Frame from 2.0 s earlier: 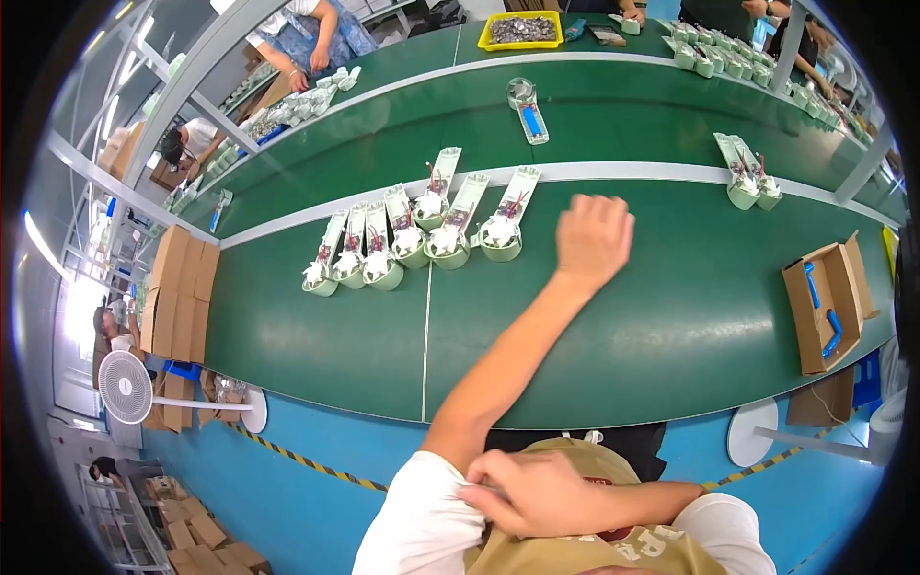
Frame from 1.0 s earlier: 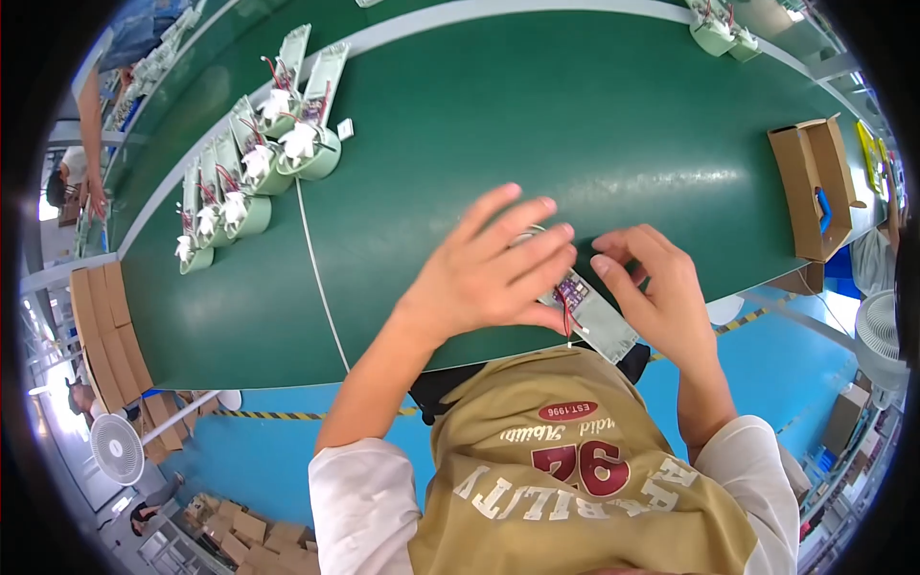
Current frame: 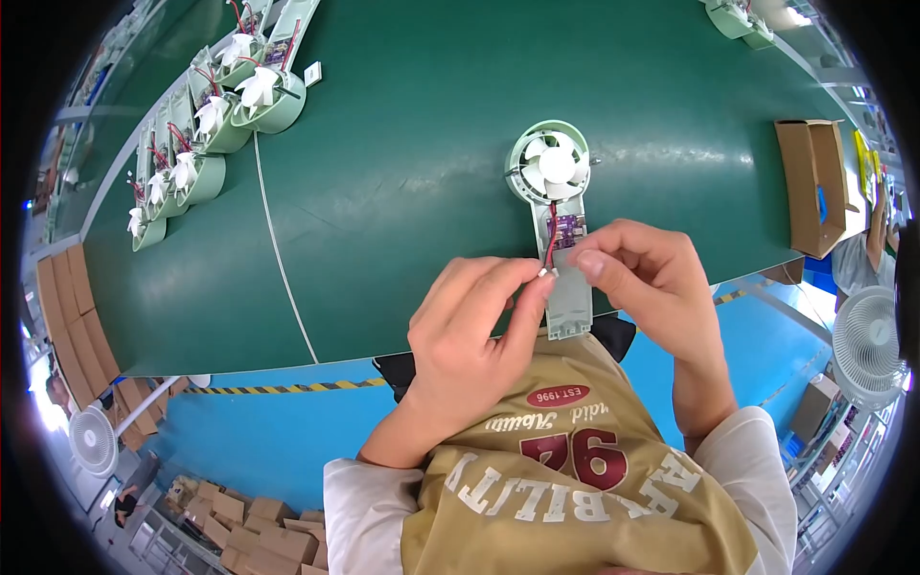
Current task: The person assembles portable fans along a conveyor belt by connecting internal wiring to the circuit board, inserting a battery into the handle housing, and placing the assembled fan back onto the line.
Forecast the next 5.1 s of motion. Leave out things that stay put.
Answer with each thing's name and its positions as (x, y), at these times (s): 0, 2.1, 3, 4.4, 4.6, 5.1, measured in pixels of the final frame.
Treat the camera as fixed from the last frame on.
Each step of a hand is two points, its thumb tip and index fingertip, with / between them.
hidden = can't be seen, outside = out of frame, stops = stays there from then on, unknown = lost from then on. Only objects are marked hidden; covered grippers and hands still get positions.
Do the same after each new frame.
mint green handheld fan housing: (561, 221) (562, 224) (562, 192) (546, 218) (549, 222) (554, 218)
left hand: (540, 283)/(532, 265) (558, 266)/(530, 249) (563, 247)/(562, 235) (539, 245)/(550, 234) (539, 237)/(545, 227) (553, 203)/(559, 197)
right hand: (585, 256)/(574, 260) (595, 220)/(593, 220) (595, 211)/(590, 211) (562, 221)/(557, 212) stops

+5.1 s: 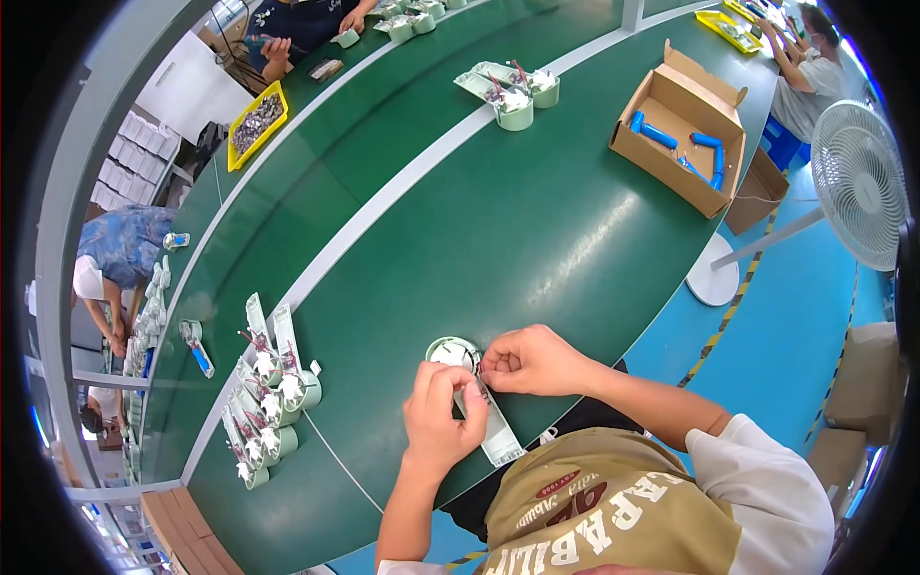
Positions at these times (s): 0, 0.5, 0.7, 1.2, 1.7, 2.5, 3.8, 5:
mint green handheld fan housing: (471, 394) (479, 401) (487, 386) (498, 386) (497, 385) (498, 386) (478, 396) (482, 391)
left hand: (472, 383)/(468, 380) (509, 439)/(480, 435) (532, 426)/(508, 425) (524, 418)/(518, 439) (522, 416)/(516, 438) (515, 421)/(519, 443) (495, 428)/(486, 428) (505, 426)/(485, 425)
right hand: (490, 382)/(493, 375) (498, 393)/(500, 391) (507, 392)/(510, 391) (515, 380)/(519, 377) (513, 380)/(513, 379) (511, 381)/(516, 382) (494, 410)/(501, 412) (494, 395)/(493, 394)

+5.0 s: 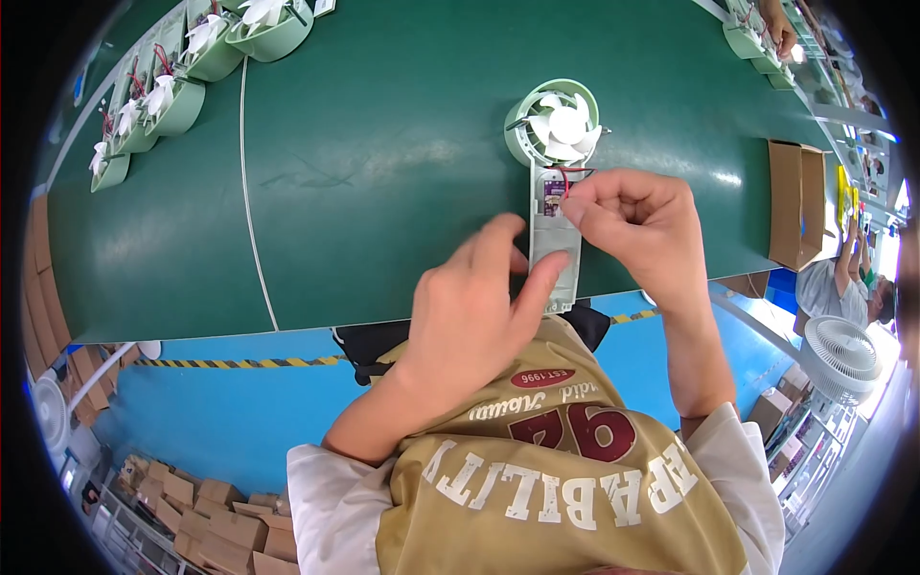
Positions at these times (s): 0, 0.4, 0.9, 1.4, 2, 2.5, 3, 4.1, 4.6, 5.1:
mint green handheld fan housing: (556, 191) (557, 186) (555, 185) (562, 189) (558, 189) (557, 189) (559, 188) (565, 186) (553, 189) (505, 143)
left hand: (550, 258)/(521, 237) (549, 255)/(527, 257) (549, 253)/(528, 259) (551, 253)/(527, 265) (551, 251)/(526, 266) (551, 253)/(528, 265) (553, 254)/(532, 259) (559, 254)/(533, 257) (549, 263)/(532, 264) (506, 219)/(499, 200)
right hand: (569, 210)/(566, 206) (570, 199)/(570, 187) (570, 204)/(572, 193) (594, 182)/(583, 185) (616, 182)/(608, 184) (603, 192)/(591, 193) (572, 202)/(575, 189) (581, 198)/(574, 191) (579, 231)/(565, 205) (717, 142)/(717, 120)

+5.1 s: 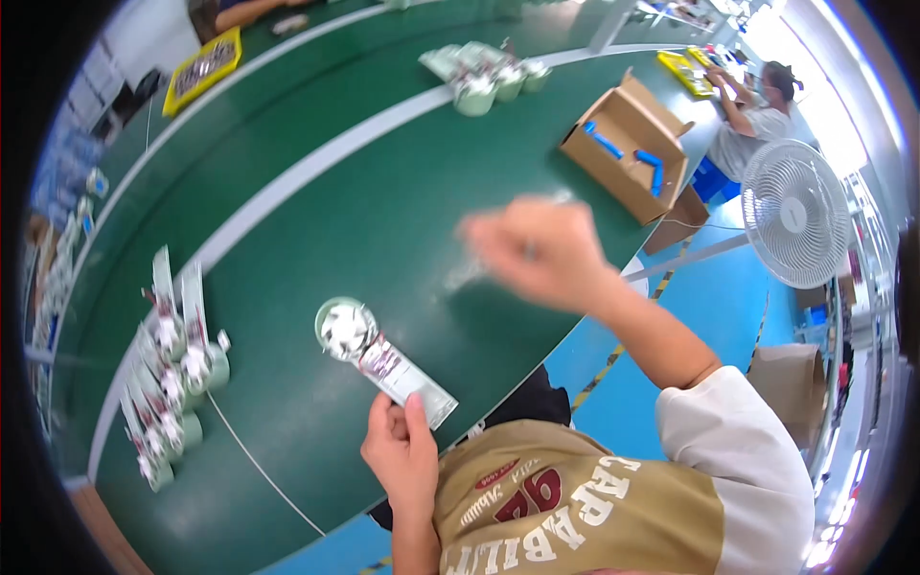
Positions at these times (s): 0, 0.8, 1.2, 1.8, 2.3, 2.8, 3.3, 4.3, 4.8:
mint green handheld fan housing: (378, 359) (385, 348) (385, 348) (385, 348) (385, 348) (385, 348) (391, 347) (397, 341) (410, 363)
blue cylindrical battery: hidden (623, 162) (586, 235) (487, 396) (472, 386) (459, 336) (429, 348) (455, 375) (466, 387)
left hand: (415, 401)/(407, 389) (373, 430)/(354, 416) (449, 418)/(437, 401) (457, 415)/(450, 408) (446, 413)/(444, 404) (423, 387)/(388, 381) (428, 381)/(425, 395) (435, 381)/(423, 398) (447, 403)/(440, 385)
right hand: (494, 240)/(482, 224) (625, 134)/(602, 117) (471, 379)/(457, 377) (479, 400)/(457, 393) (469, 397)/(459, 391) (450, 336)/(442, 331) (429, 331)/(417, 333) (458, 348)/(415, 335) (487, 393)/(469, 359)

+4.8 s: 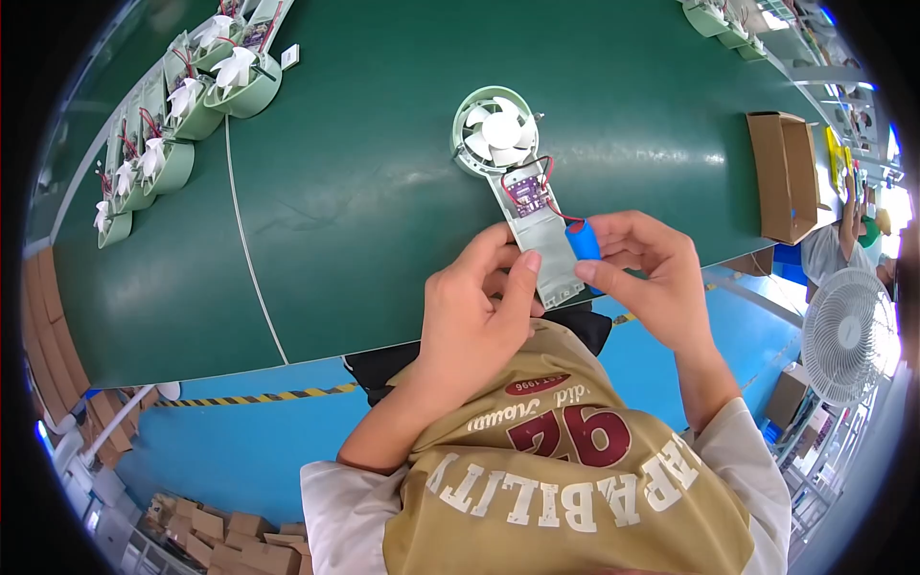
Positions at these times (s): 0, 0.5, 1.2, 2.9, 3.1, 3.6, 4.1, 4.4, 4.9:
mint green handheld fan housing: (522, 190) (528, 191) (532, 192) (531, 189) (531, 192) (528, 192) (522, 201) (522, 194) (526, 216)
blue cylindrical battery: (586, 253) (562, 245) (557, 253) (557, 253) (555, 256) (556, 260) (559, 259) (568, 246) (544, 279)
left hand: (535, 259)/(531, 236) (537, 258)/(536, 233) (515, 222)/(486, 196) (514, 193)/(500, 199) (513, 186)/(505, 202) (497, 191)/(490, 199) (472, 224)/(500, 195) (505, 214)/(494, 195) (499, 199)/(473, 209)
right hand: (583, 273)/(582, 226) (563, 259)/(569, 212) (569, 236)/(578, 187) (548, 224)/(537, 204) (545, 227)/(530, 201) (540, 228)/(521, 206) (528, 221)/(524, 207) (520, 219)/(545, 203) (516, 247)/(535, 217)

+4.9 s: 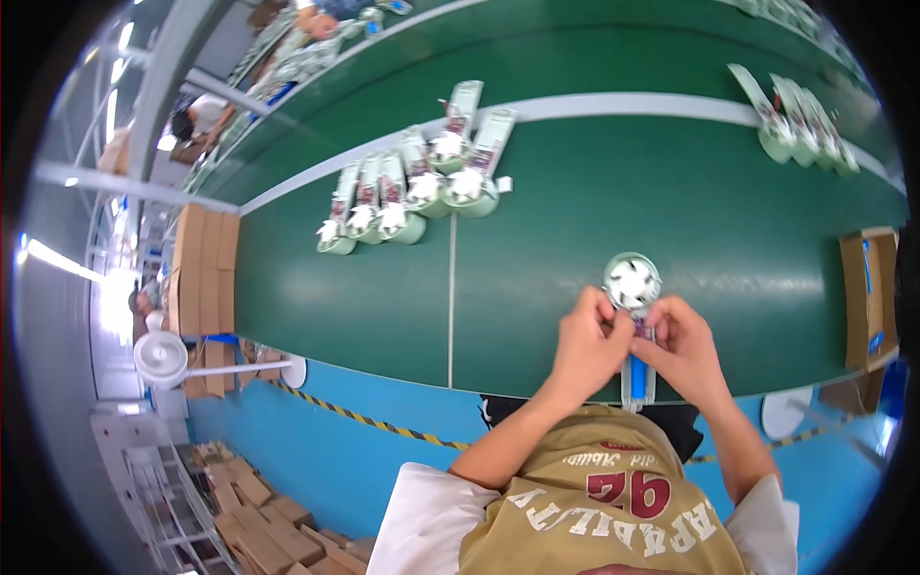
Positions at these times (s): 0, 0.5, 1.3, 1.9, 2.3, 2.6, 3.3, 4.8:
mint green handheld fan housing: (637, 328) (631, 322) (601, 31) (573, 45) hidden hidden hidden hidden
blue cylindrical battery: (638, 372) (628, 369) (608, 46) (577, 46) hidden hidden hidden hidden
mint green handheld fan housing: (482, 162) (482, 162) (482, 158) (588, 263) (603, 308) stops
left hand: (624, 314)/(605, 318) (621, 302)/(604, 309) (501, 223)/(474, 195) (555, 287)/(544, 271) (567, 294)/(573, 284) (606, 351)/(599, 332) (614, 340)/(609, 330) (613, 348)/(600, 347)
right hand: (629, 350)/(645, 330) (653, 296)/(659, 272) (603, 13)/(609, 19) (615, 96)/(617, 95) (650, 337)/(643, 338) (643, 319)/(638, 330) (625, 326)/(619, 326) (625, 313)/(629, 306)

